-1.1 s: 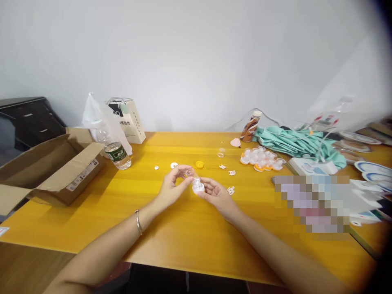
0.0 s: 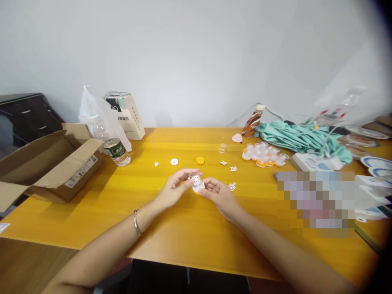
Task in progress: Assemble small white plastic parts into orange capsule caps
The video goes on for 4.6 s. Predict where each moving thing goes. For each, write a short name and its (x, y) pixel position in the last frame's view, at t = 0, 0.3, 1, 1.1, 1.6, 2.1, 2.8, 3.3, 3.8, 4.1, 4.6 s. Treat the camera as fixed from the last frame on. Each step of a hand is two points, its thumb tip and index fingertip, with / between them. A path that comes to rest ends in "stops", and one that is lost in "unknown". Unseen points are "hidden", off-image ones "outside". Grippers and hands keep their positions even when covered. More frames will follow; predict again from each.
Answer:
left hand: (194, 181)/(199, 171) (193, 179)/(197, 167) (197, 185)/(193, 176) (197, 185)/(196, 175) (189, 176)/(195, 166) (194, 181)/(195, 175) (196, 183)/(197, 176) (193, 182)/(199, 175) (193, 181)/(197, 171) (199, 193)/(200, 177) (199, 195)/(200, 185)

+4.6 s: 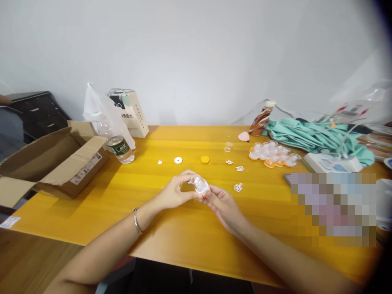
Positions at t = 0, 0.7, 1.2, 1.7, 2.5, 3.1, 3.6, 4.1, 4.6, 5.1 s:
white and orange capsule base assembly: (202, 187) (203, 191) (202, 194) (203, 186) (201, 186) (200, 184) (204, 185) (262, 162) stops
clear plastic capsule dome: (196, 180) (198, 184) (199, 185) (201, 177) (199, 178) (200, 178) (204, 183) (262, 159) stops
left hand: (204, 196)/(205, 186) (202, 188)/(204, 180) (200, 187)/(207, 178) (205, 189)/(208, 182) (207, 190)/(205, 181) (205, 189)/(206, 178) (204, 192)/(208, 175) (200, 190)/(204, 178) (201, 191)/(206, 182) (202, 194)/(208, 186)
right hand: (205, 190)/(198, 186) (205, 190)/(200, 194) (207, 189)/(199, 191) (207, 185)/(201, 185) (206, 186)/(203, 182) (205, 183)/(199, 180) (200, 190)/(201, 179) (254, 161)/(259, 162) (255, 160)/(267, 153) (251, 159)/(257, 161)

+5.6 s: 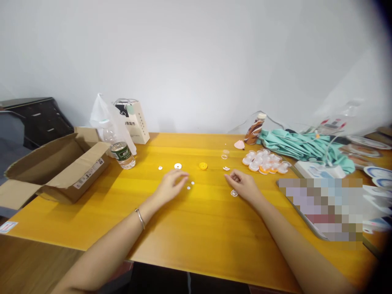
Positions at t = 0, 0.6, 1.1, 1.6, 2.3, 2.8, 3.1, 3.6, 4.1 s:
small white plastic hub: (160, 168) (169, 168) (202, 201) (201, 202) hidden hidden hidden hidden hidden
white plastic disc: (178, 166) (178, 166) (178, 166) (178, 166) (203, 201) (201, 198) stops
left hand: (185, 178)/(189, 176) (169, 169)/(169, 170) (202, 201)/(201, 202) (179, 172)/(180, 165) (197, 202)/(202, 206) (184, 186)/(189, 186) (161, 193)/(162, 190) (162, 193)/(162, 192) (198, 196)/(198, 196)
right hand: (225, 176)/(231, 182) (224, 176)/(231, 182) (208, 207)/(208, 200) (201, 204)/(202, 202) (208, 214)/(207, 195) (202, 204)/(200, 197) (202, 202)/(199, 196) (202, 202)/(200, 193) (201, 201)/(199, 196)

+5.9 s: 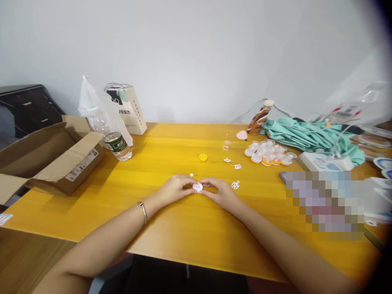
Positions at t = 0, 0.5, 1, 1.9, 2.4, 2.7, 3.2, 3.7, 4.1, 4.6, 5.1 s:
left hand: (198, 191)/(200, 185) (197, 190)/(201, 188) (197, 190)/(200, 188) (196, 193)/(200, 189) (196, 193)/(197, 190) (190, 184)/(193, 180) (189, 178)/(190, 179) (192, 186)/(194, 185) (195, 189)/(197, 188) (194, 188)/(196, 187) (190, 178)/(195, 175)

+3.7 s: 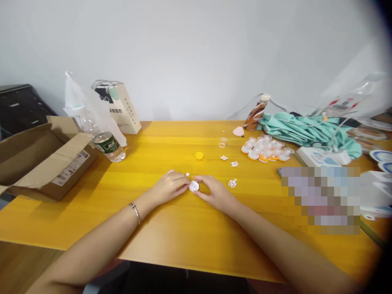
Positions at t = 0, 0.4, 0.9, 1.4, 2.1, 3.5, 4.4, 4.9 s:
left hand: (188, 186)/(190, 185) (190, 190)/(193, 188) (189, 189)/(192, 187) (186, 178)/(191, 174) (185, 174)/(184, 176) (193, 194)/(194, 183) (193, 192)/(194, 181) (191, 184)/(195, 184)
right hand: (196, 191)/(193, 180) (196, 191)/(193, 181) (196, 191)/(193, 181) (196, 191)/(193, 181) (200, 180)/(200, 174) (199, 189)/(195, 191) (198, 192)/(193, 191) (195, 192)/(195, 183)

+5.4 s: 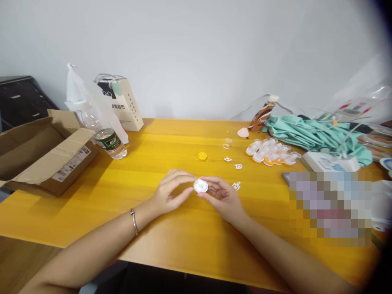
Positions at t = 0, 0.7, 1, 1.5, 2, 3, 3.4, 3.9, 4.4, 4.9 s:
white plastic disc: (201, 185) (200, 188) (199, 188) (208, 176) (212, 178) (210, 189) (210, 186) (209, 185) (208, 187) (209, 188)
orange capsule cap: (202, 156) (202, 156) (202, 156) (204, 156) (192, 165) (197, 182) (193, 177) (197, 181) (201, 183) (203, 188)
left hand: (191, 189)/(197, 180) (195, 194)/(199, 187) (195, 193)/(200, 185) (202, 164)/(206, 152) (189, 169)/(193, 159) (191, 186)/(199, 174) (190, 181)/(194, 170) (194, 186)/(203, 175) (197, 189)/(207, 176) (196, 195)/(207, 174)
right hand: (200, 195)/(201, 180) (200, 197)/(198, 181) (198, 197)/(196, 181) (208, 182)/(207, 170) (210, 185)/(210, 171) (208, 201)/(210, 180) (208, 197)/(210, 178) (207, 194)/(208, 178) (205, 195)/(205, 181) (205, 197)/(204, 180)

